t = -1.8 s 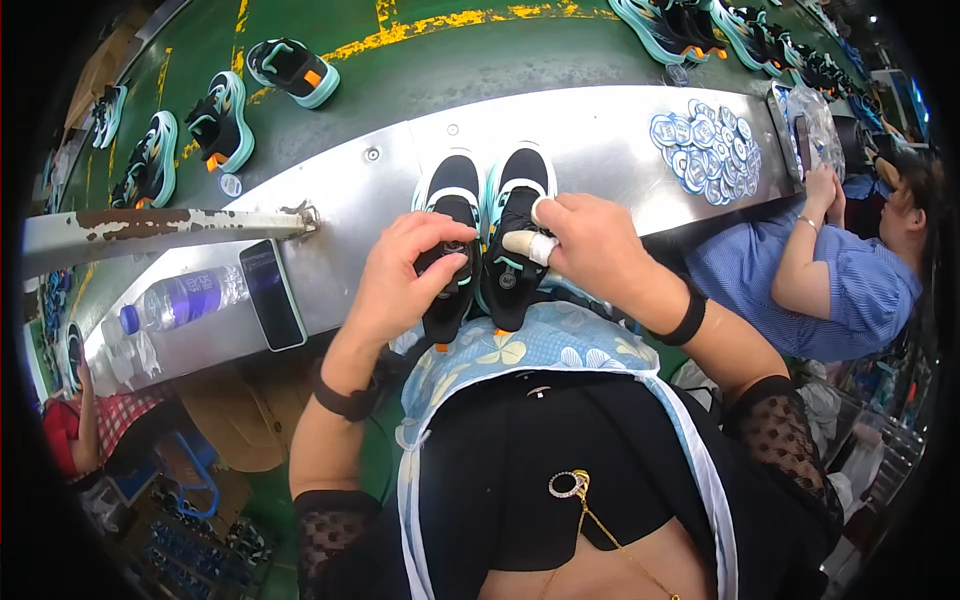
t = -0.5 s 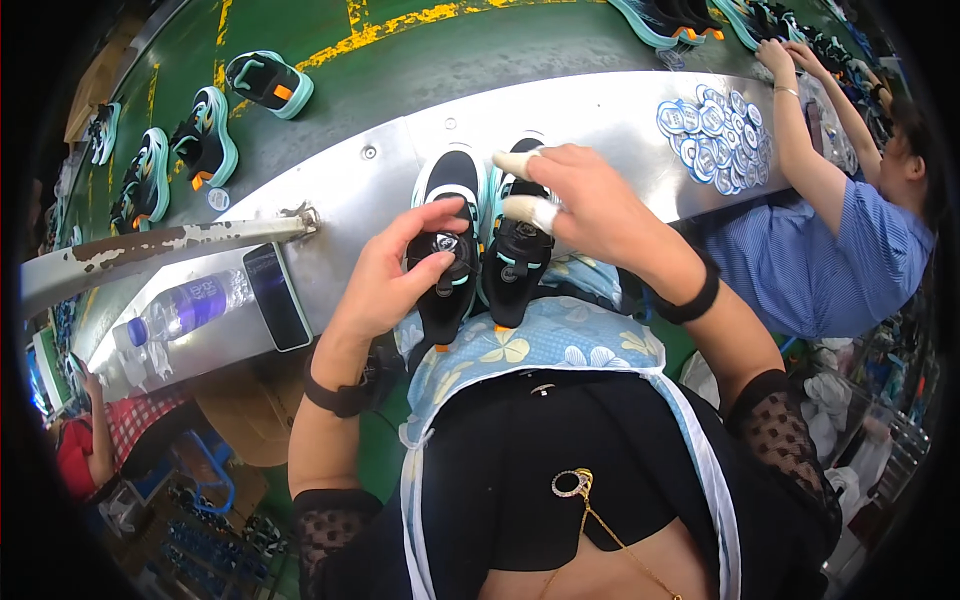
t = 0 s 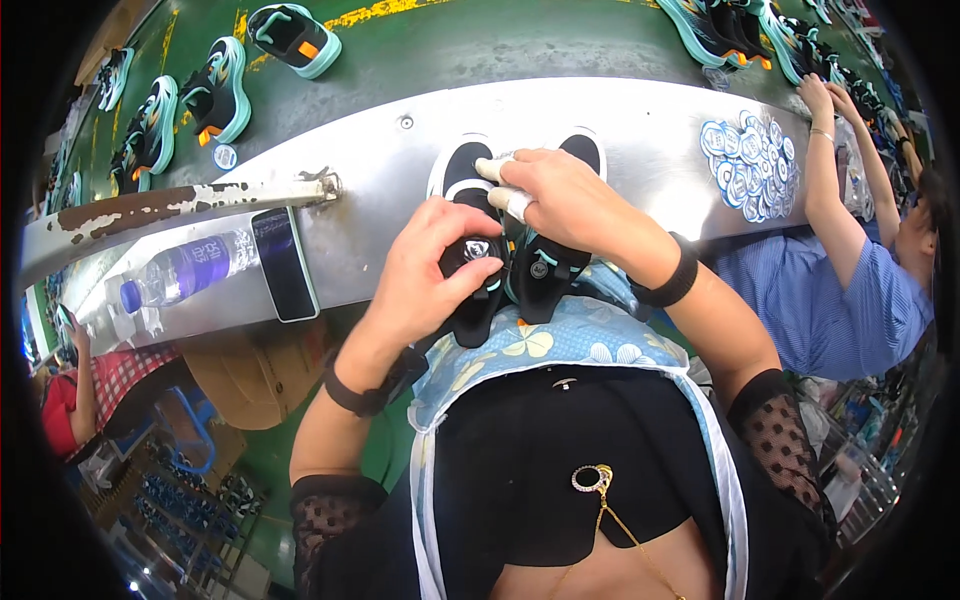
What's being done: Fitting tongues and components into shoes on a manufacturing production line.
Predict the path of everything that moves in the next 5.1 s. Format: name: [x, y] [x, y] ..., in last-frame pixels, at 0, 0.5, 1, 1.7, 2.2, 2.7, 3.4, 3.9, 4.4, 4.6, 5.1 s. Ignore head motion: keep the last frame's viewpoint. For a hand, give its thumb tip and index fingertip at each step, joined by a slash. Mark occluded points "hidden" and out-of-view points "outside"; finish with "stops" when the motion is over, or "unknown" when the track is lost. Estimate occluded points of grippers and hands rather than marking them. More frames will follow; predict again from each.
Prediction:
black and mint sneaker: [470, 240] [452, 240] [448, 244] [440, 245] [474, 217] [334, 13] [325, 21] stops
black and mint sneaker: [558, 232] [558, 232] [558, 232] [558, 232] [557, 209] [400, 15] [396, 5] stops
black and mint sneaker: [699, 30] [699, 30] [699, 30] [699, 30] [699, 30] [699, 30] [699, 30] [699, 30] [699, 30] [699, 30] [574, 70]
black and mint sneaker: [739, 27] [739, 27] [739, 27] [739, 27] [739, 27] [739, 27] [739, 27] [739, 27] [739, 27] [739, 27] [655, 74]
left hand: [484, 269]/[494, 228] [466, 278]/[487, 222] [463, 277]/[480, 224] [433, 265]/[441, 230] [534, 295]/[522, 276] [365, 39]/[374, 24] [459, 179]/[460, 168] [508, 204]/[515, 193] [507, 197]/[515, 190] [512, 200]/[521, 187] [499, 174]/[493, 141]

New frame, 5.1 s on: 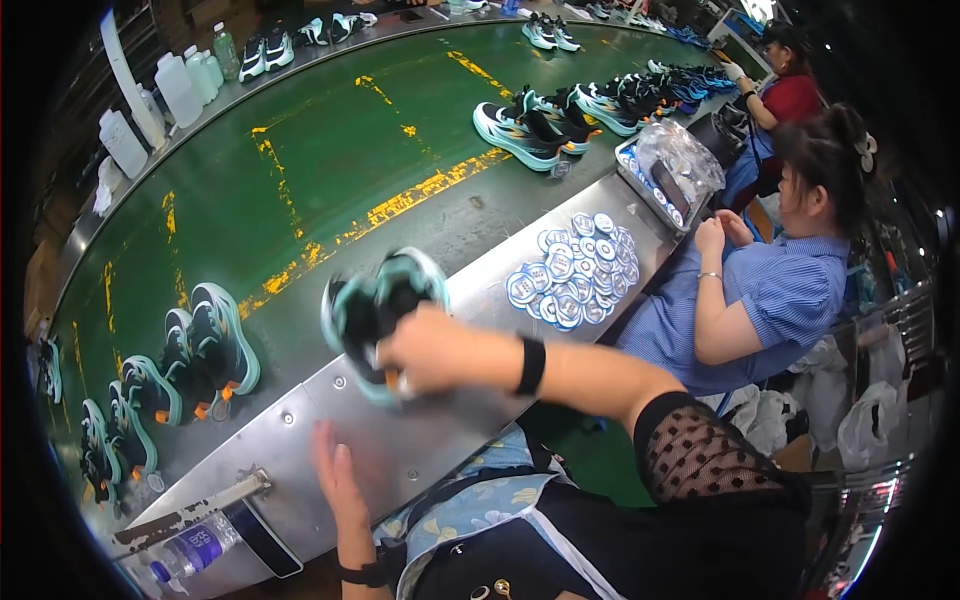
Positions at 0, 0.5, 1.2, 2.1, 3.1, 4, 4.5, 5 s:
black and mint sneaker: [360, 333] [334, 430] [334, 430] [334, 430] [334, 430] [334, 430] [355, 446] [374, 454]
black and mint sneaker: [414, 300] [389, 432] [408, 432] [395, 442] [393, 441] [390, 438] [434, 346] [440, 337]
left hand: [350, 452]/[335, 427] [373, 504]/[379, 487] [393, 463]/[406, 458] [403, 460]/[423, 467] [407, 461]/[428, 470] [418, 481]/[441, 474] [340, 465]/[330, 438] [342, 457]/[343, 445]
right hand: [401, 387]/[393, 363] [446, 430]/[408, 411] [427, 428]/[385, 421] [400, 439]/[403, 413] [405, 447]/[386, 426] [419, 444]/[387, 414] [475, 338]/[450, 303] [385, 474]/[341, 461]

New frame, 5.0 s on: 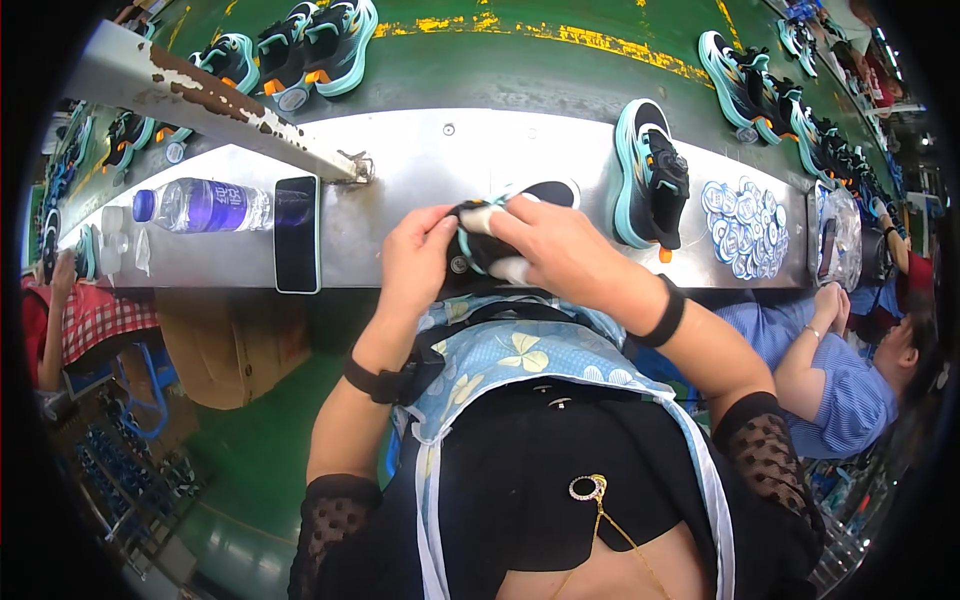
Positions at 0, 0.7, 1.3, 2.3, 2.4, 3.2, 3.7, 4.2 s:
black and mint sneaker: [502, 232] [479, 231] [470, 228] [469, 230] [469, 227] [469, 231] [473, 228] [475, 226]
left hand: [448, 220]/[454, 210] [468, 276]/[480, 282] [465, 278]/[480, 282] [466, 277]/[482, 276] [466, 278]/[483, 278] [467, 275]/[482, 280] [468, 265]/[482, 280] [471, 268]/[480, 283]
right hand: [500, 260]/[474, 210] [494, 259]/[476, 228] [481, 254]/[481, 216] [476, 256]/[476, 217] [477, 267]/[477, 234] [481, 235]/[478, 199] [485, 263]/[462, 215] [499, 261]/[467, 227]

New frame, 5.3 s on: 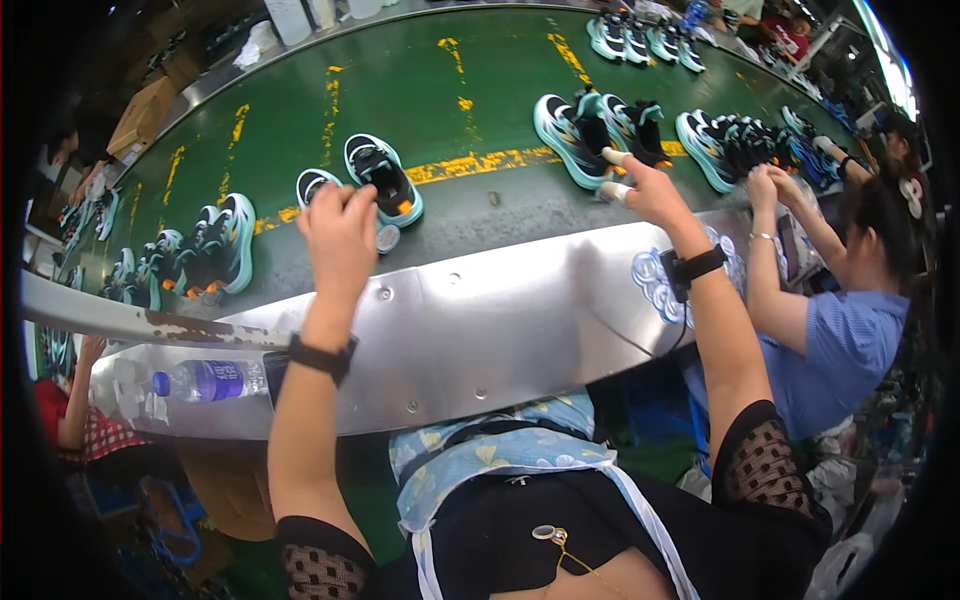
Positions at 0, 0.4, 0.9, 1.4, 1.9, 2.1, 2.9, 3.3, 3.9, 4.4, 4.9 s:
black and mint sneaker: [574, 139] [574, 139] [453, 293] [457, 320] [457, 320] [457, 320] [474, 341] [491, 358] [505, 348] [507, 343] [535, 356]
black and mint sneaker: [633, 132] [644, 132] [534, 275] [519, 357] [530, 365] [529, 369] [543, 409] [543, 409] [543, 409] [602, 389] [619, 354]
left hand: [377, 218]/[379, 204] [447, 391]/[450, 375] [476, 343]/[430, 307] [503, 414]/[518, 401] [510, 375]/[519, 383] [526, 385]/[529, 399] [446, 339]/[445, 331] [463, 350]/[461, 355] [497, 365]/[506, 378] [532, 424]/[529, 415] [547, 369]/[553, 356]
right hand: [603, 188]/[606, 154] [639, 174]/[634, 156] [516, 365]/[518, 339] [563, 356]/[529, 316] [546, 370]/[517, 345] [549, 375]/[521, 349] [498, 354]/[467, 318] [522, 358]/[489, 339] [517, 351]/[510, 324] [589, 349]/[576, 319] [591, 368]/[577, 342]

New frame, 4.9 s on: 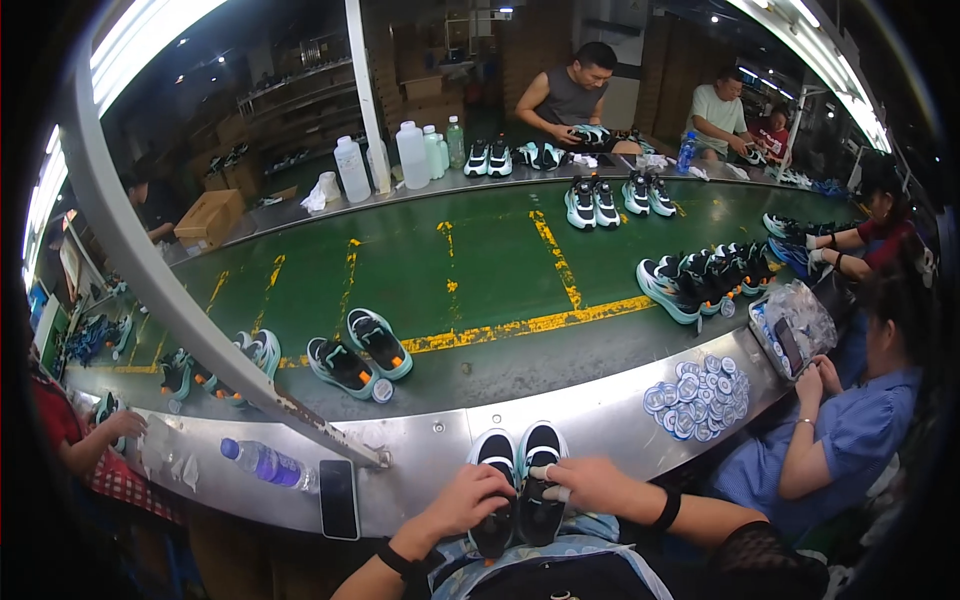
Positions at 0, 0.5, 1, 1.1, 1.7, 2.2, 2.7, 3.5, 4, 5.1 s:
black and mint sneaker: [492, 487] [496, 486] [506, 493] [508, 487] [514, 485] [522, 470] [522, 470] [522, 470] [533, 476] [533, 477]
black and mint sneaker: [542, 483] [551, 474] [562, 478] [563, 470] [567, 468] [574, 458] [578, 462] [583, 459] [585, 464] [579, 450]
left hand: [502, 499]/[508, 489] [509, 501]/[515, 487] [520, 503]/[518, 486] [516, 498]/[519, 481] [514, 495]/[521, 472] [556, 501]/[570, 503] [566, 489]/[580, 488] [572, 481]/[584, 485] [546, 473]/[535, 458] [546, 485]/[555, 463]
right hand: [545, 499]/[532, 478] [545, 486]/[557, 470] [562, 493]/[549, 468] [557, 489]/[558, 471] [563, 483]/[562, 461] [578, 454]/[571, 442] [563, 480]/[563, 467] [601, 481]/[577, 455] [595, 440]/[561, 419] [580, 445]/[537, 432]

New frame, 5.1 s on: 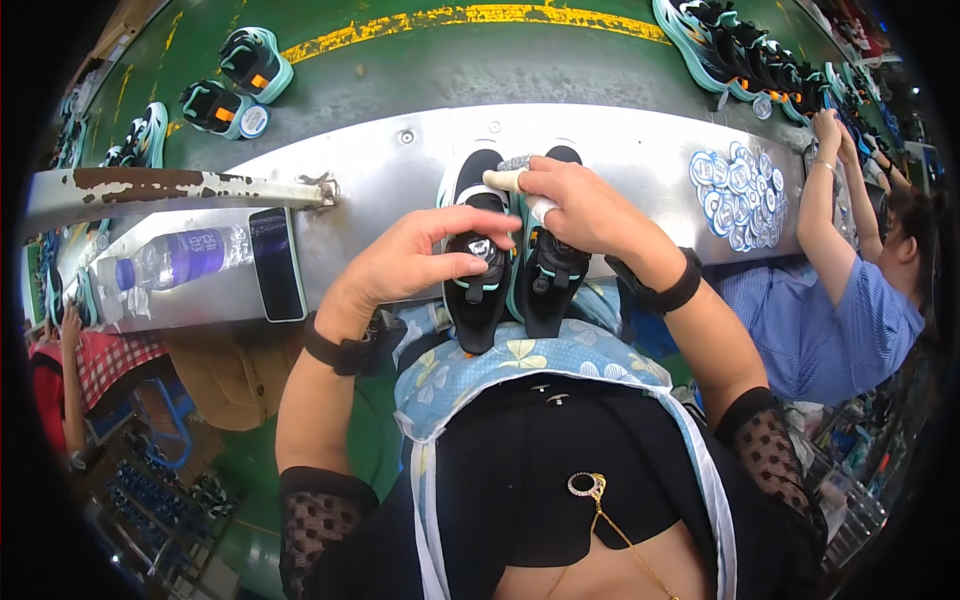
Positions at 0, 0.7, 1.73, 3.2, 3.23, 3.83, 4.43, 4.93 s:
black and mint sneaker: [477, 247] [478, 243] [498, 236] [354, 58] stops
black and mint sneaker: [691, 46] [691, 46] [691, 46] [642, 74] [627, 83] [519, 169] stops
black and mint sneaker: [729, 54] [729, 54] [729, 54] [693, 72] [682, 83] [609, 237] [587, 223] [604, 241]
left hand: [490, 277]/[510, 237] [505, 300]/[478, 204] [517, 279]/[485, 206] [513, 237]/[506, 213] [519, 230]/[508, 205] [543, 288]/[556, 282] [555, 287]/[557, 286] [544, 294]/[583, 282]
right hand: [556, 208]/[492, 174] [505, 239]/[491, 198] [533, 249]/[511, 199] [660, 105]/[664, 96] [650, 115]/[655, 108] [625, 235]/[592, 179] [587, 237]/[548, 201] [596, 252]/[574, 216]

